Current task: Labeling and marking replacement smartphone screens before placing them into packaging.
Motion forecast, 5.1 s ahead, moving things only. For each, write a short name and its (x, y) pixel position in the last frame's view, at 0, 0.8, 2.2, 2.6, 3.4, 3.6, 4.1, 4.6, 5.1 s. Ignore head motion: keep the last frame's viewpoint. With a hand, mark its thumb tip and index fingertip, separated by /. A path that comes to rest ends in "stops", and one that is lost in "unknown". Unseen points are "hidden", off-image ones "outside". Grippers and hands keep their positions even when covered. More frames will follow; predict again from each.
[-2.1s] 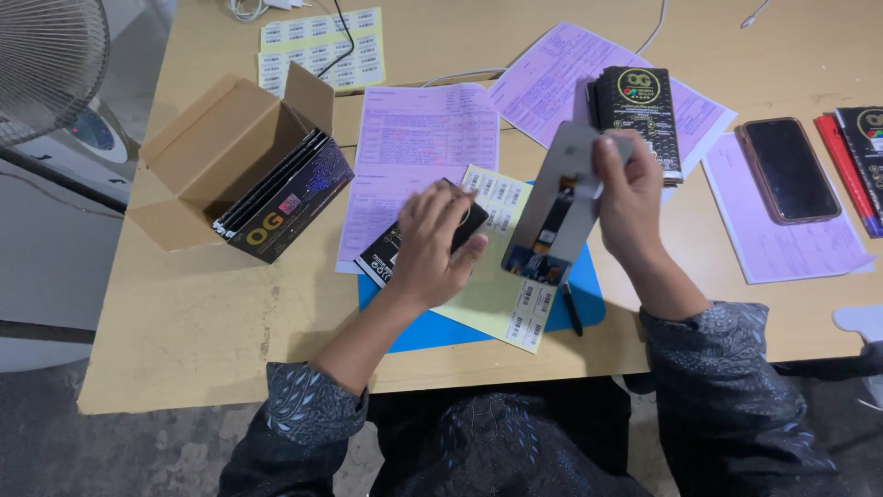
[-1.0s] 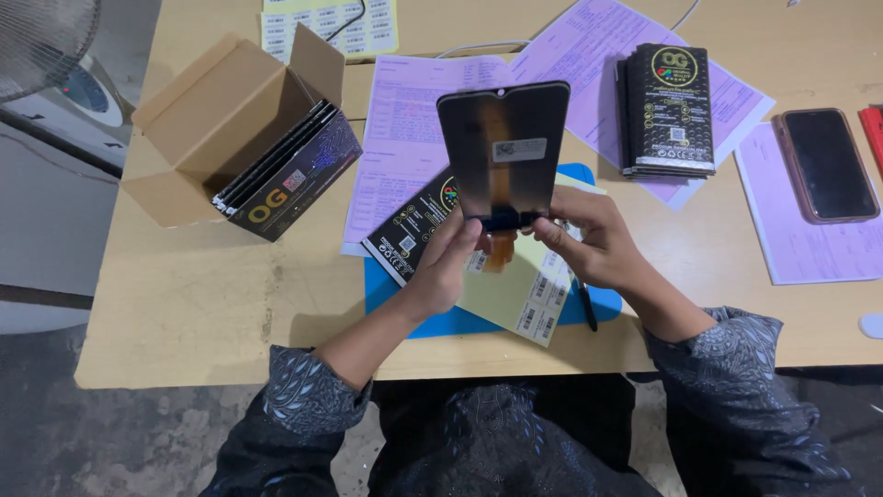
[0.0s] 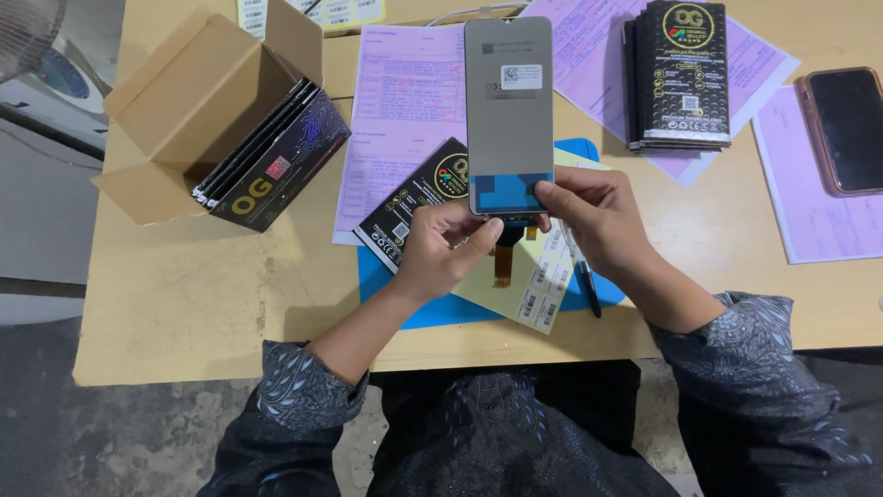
replacement smartphone screen with flex cable: (510, 119) (603, 60) (513, 120) (470, 197) (460, 126) (472, 125) (498, 141) (485, 112) (471, 145)
clear protective film with OG logo: hidden hidden hidden hidden (460, 126) (473, 125) (474, 201) (510, 194) (477, 228)
left hand: (500, 226)/(504, 239) (537, 255)/(530, 201) (516, 246)/(548, 282) (516, 242)/(504, 234) (397, 150)/(398, 135) (410, 146)/(409, 132) (459, 199)/(452, 157) (445, 197)/(433, 135) (416, 210)/(418, 144)
right hand: (543, 189)/(524, 178) (611, 123)/(592, 109) (546, 219)/(522, 201) (523, 216)/(496, 225) (547, 152)/(546, 127) (562, 140)/(568, 134) (485, 273)/(483, 278) (616, 149)/(620, 157) (587, 211)/(602, 215)

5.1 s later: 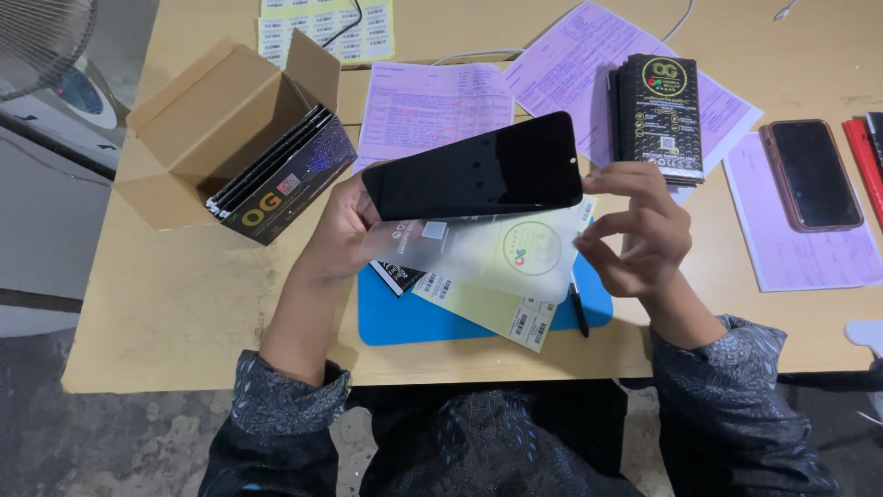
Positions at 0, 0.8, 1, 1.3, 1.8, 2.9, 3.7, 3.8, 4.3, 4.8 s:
replacement smartphone screen with flex cable: (473, 170) (484, 240) (485, 235) (488, 217) (480, 177) (529, 189) (526, 223) (527, 223) (515, 237) (505, 245)
clear protective film with OG logo: (476, 246) (484, 210) (489, 206) (493, 215) (483, 174) (529, 189) (526, 223) (527, 223) (515, 237) (505, 245)
left hand: (421, 227)/(425, 167) (426, 220)/(447, 200) (429, 199)/(458, 189) (424, 190)/(460, 195) (409, 175)/(442, 181) (454, 212)/(480, 187) (507, 241)/(512, 236) (491, 238)/(501, 244) (503, 238)/(503, 261) (496, 232)/(501, 245)
right hand: (576, 233)/(590, 238) (585, 199)/(580, 205) (592, 198)/(589, 202) (592, 205)/(593, 210) (652, 152)/(644, 158) (623, 140)/(595, 124) (529, 210)/(546, 164) (534, 206)/(545, 163) (519, 225)/(526, 171) (513, 235)/(515, 183)

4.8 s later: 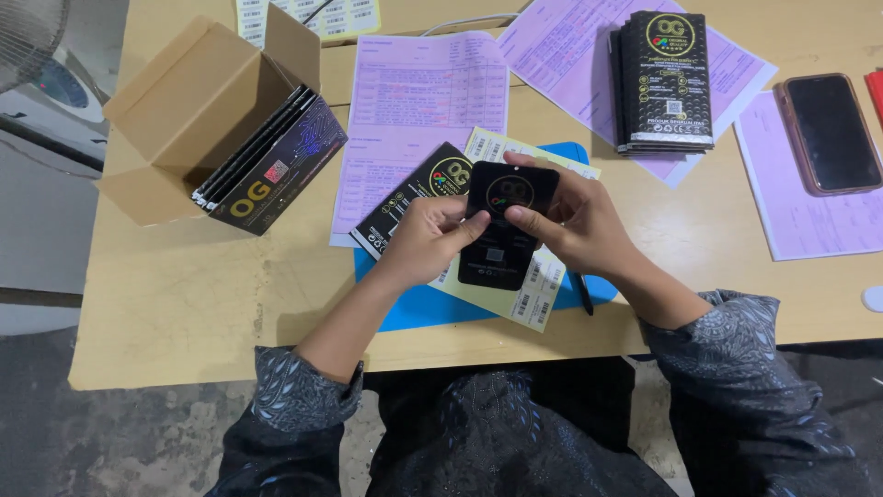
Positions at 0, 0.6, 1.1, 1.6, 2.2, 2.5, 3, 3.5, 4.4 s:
replacement smartphone screen with flex cable: (504, 224) (511, 228) (478, 181) (484, 186) (478, 185) (480, 191) (487, 191) (479, 174) (461, 150)
clear protective film with OG logo: (504, 224) (511, 228) (478, 181) (484, 186) (478, 185) (480, 191) (487, 191) (479, 174) hidden
left hand: (493, 211)/(499, 224) (473, 216)/(492, 228) (466, 196)/(474, 185) (464, 200)/(471, 212) (460, 191)/(471, 174) (457, 197)/(468, 187) (461, 201)/(471, 209) (453, 188)/(424, 144) (481, 212)/(461, 161)
right hand: (512, 213)/(512, 157) (519, 215)/(515, 160) (505, 213)/(500, 182) (525, 192)/(508, 205) (519, 202)/(497, 201) (519, 209)/(494, 207) (526, 197)/(510, 205) (510, 217)/(496, 186) (509, 223)/(503, 209)

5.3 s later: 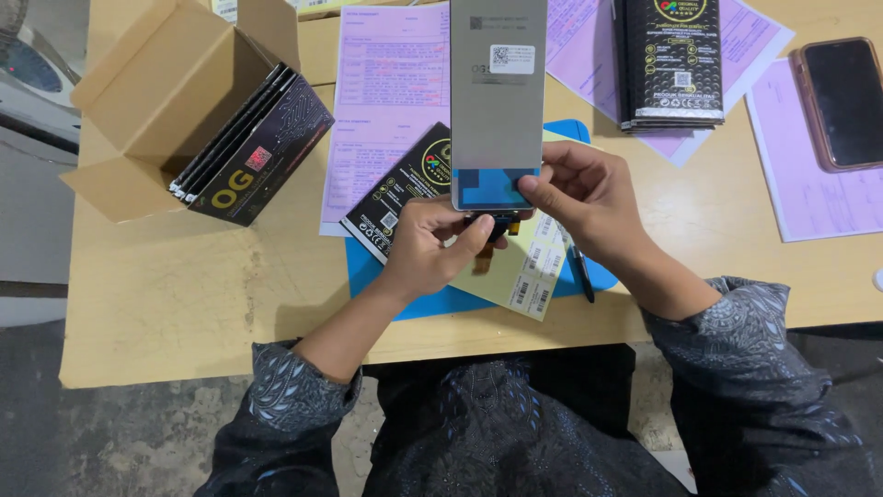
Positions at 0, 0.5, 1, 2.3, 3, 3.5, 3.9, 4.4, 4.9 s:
replacement smartphone screen with flex cable: (497, 97) (534, 87) (604, 63) (487, 121) (455, 127) (419, 121) (423, 126) (425, 126) (444, 136)
left hand: (504, 219)/(511, 241) (508, 218)/(513, 212) (529, 270)/(534, 232) (514, 263)/(535, 273) (423, 174)/(438, 153) (379, 160)/(381, 115) (383, 166)/(383, 121) (386, 167)/(387, 124) (409, 176)/(417, 134)
right hand: (522, 183)/(517, 155) (538, 172)/(547, 140) (625, 106)/(618, 89) (525, 212)/(515, 202) (494, 207)/(479, 189) (474, 222)/(480, 220) (473, 224)/(480, 218) (470, 228)/(476, 219) (524, 213)/(528, 200)

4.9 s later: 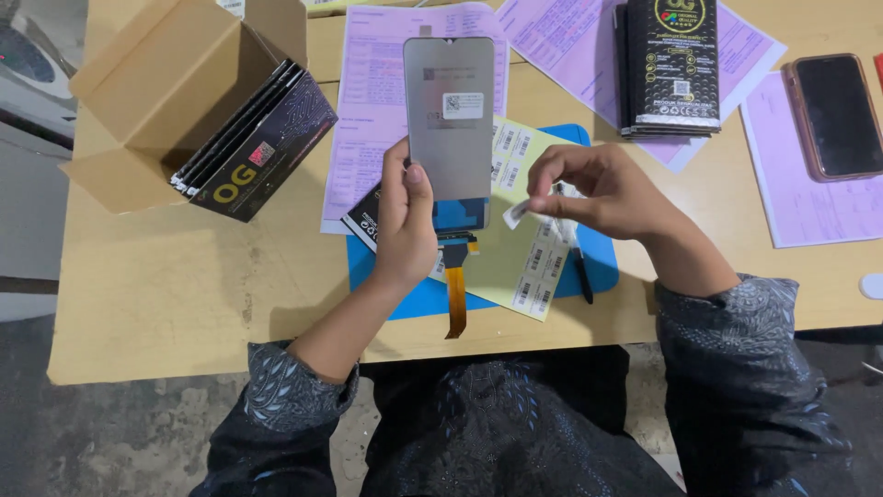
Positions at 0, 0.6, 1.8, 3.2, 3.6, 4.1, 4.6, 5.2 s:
replacement smartphone screen with flex cable: (450, 134) (504, 163) (542, 202) (457, 268) stops
black and clear pen: (577, 255) (577, 255) (577, 255) (563, 316) (558, 319) (558, 319) (560, 321) (572, 319)
small white barcode sticker: (517, 213) (510, 166) (540, 207) (471, 270) stops
left hand: (415, 173)/(423, 132) (473, 208)/(484, 177) (491, 242)/(502, 216) (468, 280)/(450, 258) (470, 284)/(448, 266) (467, 281)/(447, 265) (464, 281)/(448, 266) (471, 283)/(453, 261)
right hand: (526, 212)/(530, 200) (517, 164)/(534, 158) (561, 211)/(538, 168) (502, 260)/(521, 296) (506, 260)/(519, 295) (505, 259)/(519, 294) (503, 258)/(517, 294) (517, 251)/(535, 299)

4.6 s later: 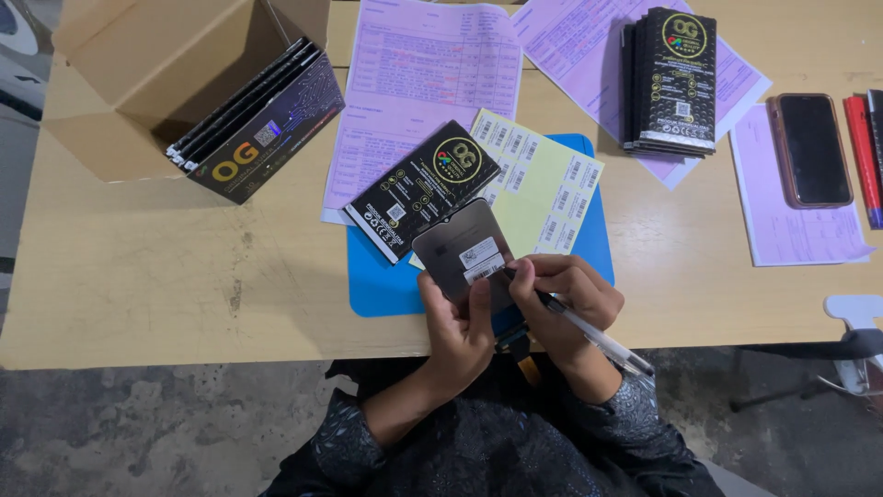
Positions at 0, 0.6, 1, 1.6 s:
replacement smartphone screen with flex cable: (473, 265) (475, 266) (496, 278) (543, 163)
black and clear pen: (579, 323) (590, 321) (569, 234) (606, 272)
small white barcode sticker: (484, 269) (487, 269) (505, 275) (553, 163)
left hand: (485, 279)/(469, 262) (488, 282)/(470, 259) (503, 286)/(479, 246) (535, 149)/(534, 113)
right hand: (522, 258)/(533, 295) (537, 252)/(552, 301) (558, 259)/(584, 235) (593, 137)/(592, 68)

